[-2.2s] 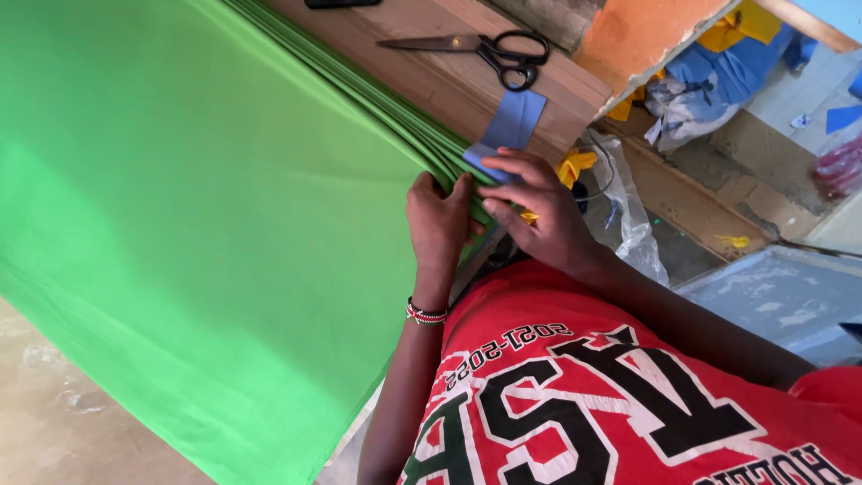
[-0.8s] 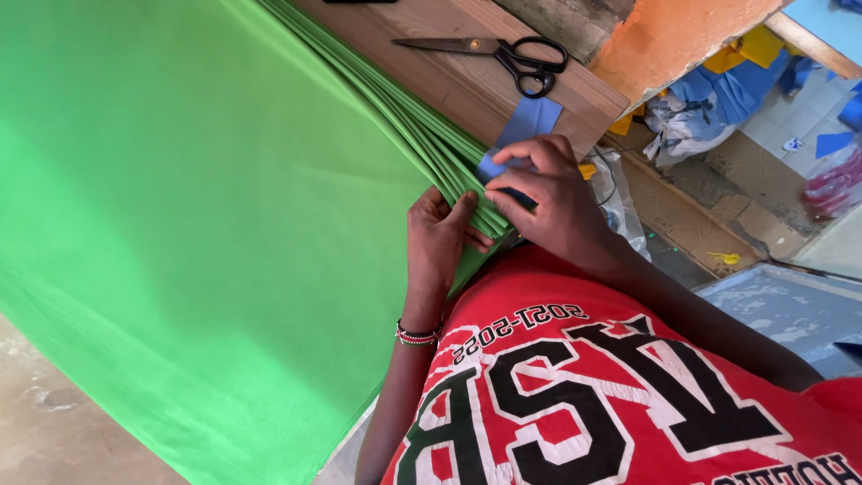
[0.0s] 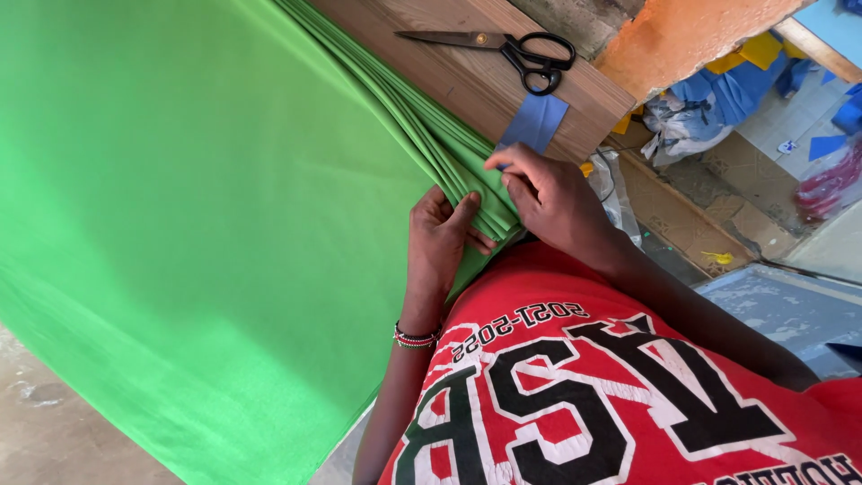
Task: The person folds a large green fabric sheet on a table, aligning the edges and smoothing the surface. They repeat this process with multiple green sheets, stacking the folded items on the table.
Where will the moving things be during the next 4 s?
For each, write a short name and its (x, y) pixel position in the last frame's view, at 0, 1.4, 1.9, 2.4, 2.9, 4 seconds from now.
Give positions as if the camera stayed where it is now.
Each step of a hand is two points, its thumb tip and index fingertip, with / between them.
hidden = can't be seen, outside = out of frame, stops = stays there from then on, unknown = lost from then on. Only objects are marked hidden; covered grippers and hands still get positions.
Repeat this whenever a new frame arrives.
green fabric sheet: (202, 202) (209, 211) stops
right hand: (508, 176)/(489, 160) (490, 183)/(485, 180) (489, 190)/(487, 185) (500, 188)/(493, 184) (499, 185)/(493, 169) (503, 186)/(498, 179)

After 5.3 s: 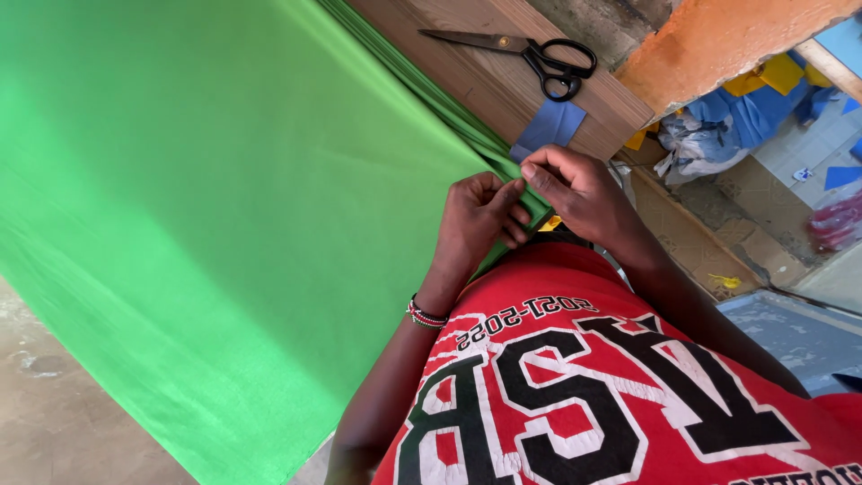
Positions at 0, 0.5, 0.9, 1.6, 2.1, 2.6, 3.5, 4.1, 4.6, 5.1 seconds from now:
green fabric sheet: (226, 195) (221, 190) (220, 190) (214, 203) (196, 179) (199, 179) (203, 179) (207, 178) (180, 161) (151, 145)
left hand: (523, 181)/(518, 201) (528, 179)/(522, 201) (529, 183)/(527, 205) (514, 201)/(513, 213) (517, 199)/(519, 207) (519, 201)/(516, 211) (519, 200)/(515, 210) (535, 204)/(528, 222) (551, 210)/(536, 241) (553, 199)/(518, 240)
right hand: (528, 167)/(520, 175) (529, 176)/(526, 173) (529, 177)/(528, 168) (484, 171)/(483, 151) (465, 150)/(446, 122) (460, 135)/(438, 124) (432, 118)/(416, 108) (375, 78)/(350, 64) (298, 18)/outside outside

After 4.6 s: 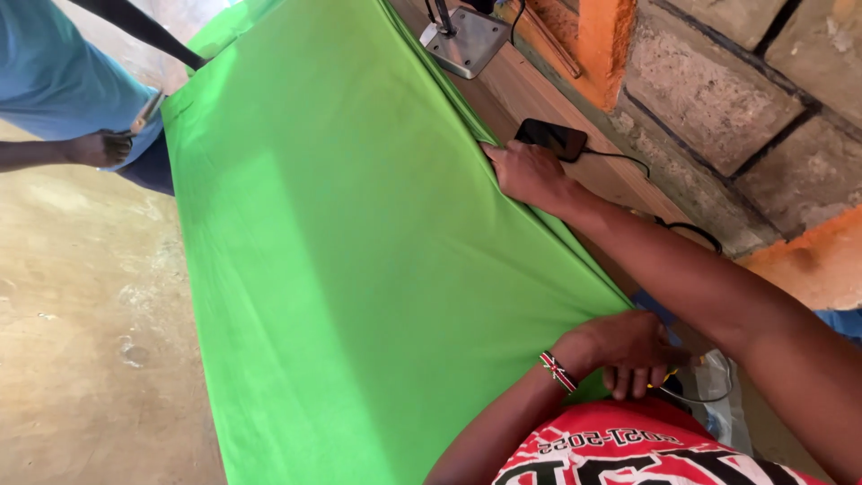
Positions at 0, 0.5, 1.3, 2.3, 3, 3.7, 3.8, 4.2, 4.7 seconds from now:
green fabric sheet: (361, 229) (346, 213) (365, 256) (348, 267) stops
left hand: (683, 360)/(660, 386) (692, 350)/(647, 378) (700, 398)/(685, 380) (338, 466)/(293, 456) outside outside outside outside outside
right hand: (496, 160)/(477, 143) (490, 134)/(459, 111) (577, 256)/(546, 200) (618, 351)/(633, 306) outside outside outside outside outside

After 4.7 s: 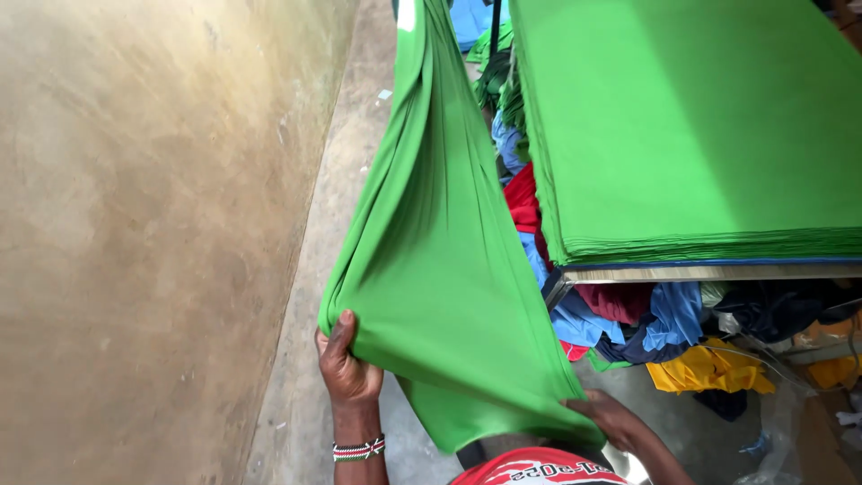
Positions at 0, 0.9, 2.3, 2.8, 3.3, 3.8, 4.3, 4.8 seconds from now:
green fabric sheet: (434, 229) (451, 214) (485, 200) (463, 165) (477, 166) (472, 164) (473, 162) (477, 172)
left hand: (347, 314)/(343, 291) (399, 297)/(378, 284) (495, 387)/(505, 368) (490, 249)/(464, 240) (519, 330)/(512, 306) (490, 288)/(489, 281) (509, 255)/(508, 261) (521, 247)/(510, 255)
right hand: (562, 398)/(563, 399) (576, 394)/(563, 378) (565, 359)/(555, 348) (532, 376)/(515, 366) (542, 321)/(533, 320) (524, 298)/(529, 300) (546, 259)/(539, 256) (521, 265)/(514, 262)

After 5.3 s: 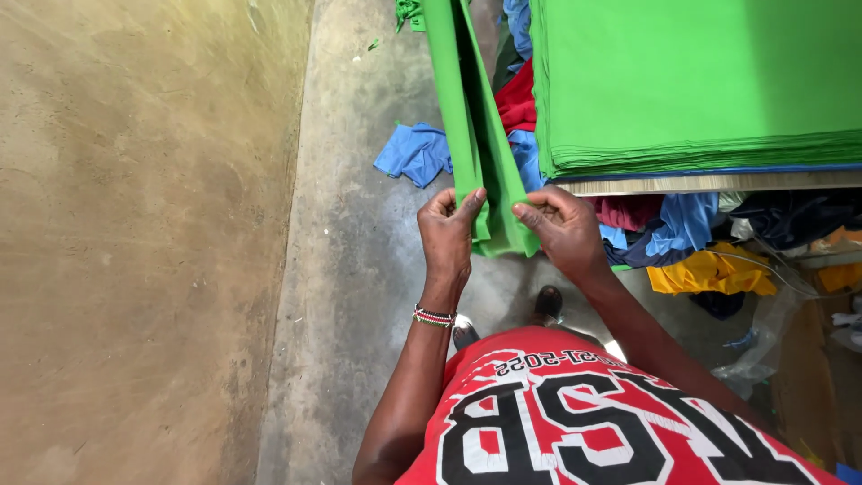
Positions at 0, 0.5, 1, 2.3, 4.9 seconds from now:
green fabric sheet: (465, 88) (459, 78) (446, 90) outside outside
left hand: (487, 192)/(481, 198) (484, 216)/(493, 215) (477, 220)/(486, 214) (478, 221)/(484, 231) (486, 107)/(483, 119)
right hand: (520, 210)/(523, 207) (503, 222)/(499, 216) (493, 226)/(495, 222) (480, 253)/(489, 253) outside

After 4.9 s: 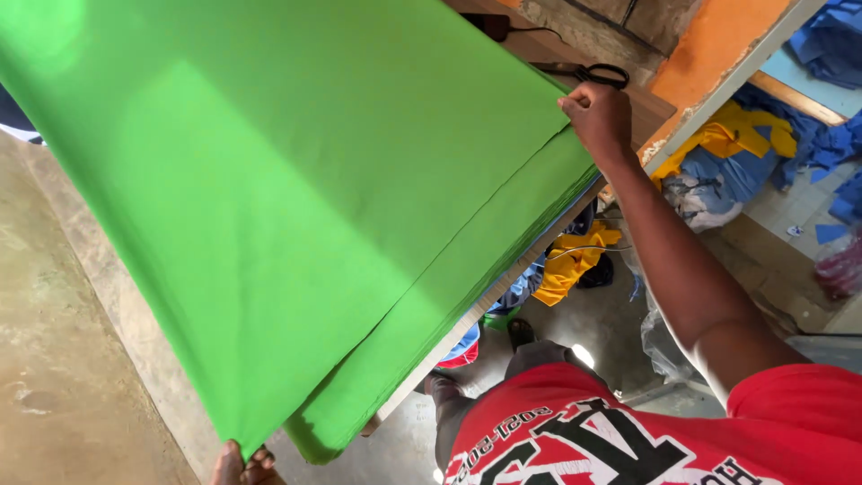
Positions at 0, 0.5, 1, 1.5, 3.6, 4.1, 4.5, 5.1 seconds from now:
green fabric sheet: (276, 155) (293, 172) (331, 204) (354, 222) (373, 239) (367, 233) (347, 210) (347, 179)
left hand: (238, 436)/(249, 435) (269, 426)/(271, 428) (288, 439)/(289, 443) (298, 444)/(296, 449) (282, 432)/(259, 440) (329, 352)/(283, 353) stops
right hand: (560, 104)/(568, 106) (581, 106)/(591, 106) (594, 120)/(607, 120) (602, 130)/(612, 125) (609, 137)/(620, 106) (612, 133)/(623, 122) (591, 127)/(583, 102) (474, 130)/(478, 100)

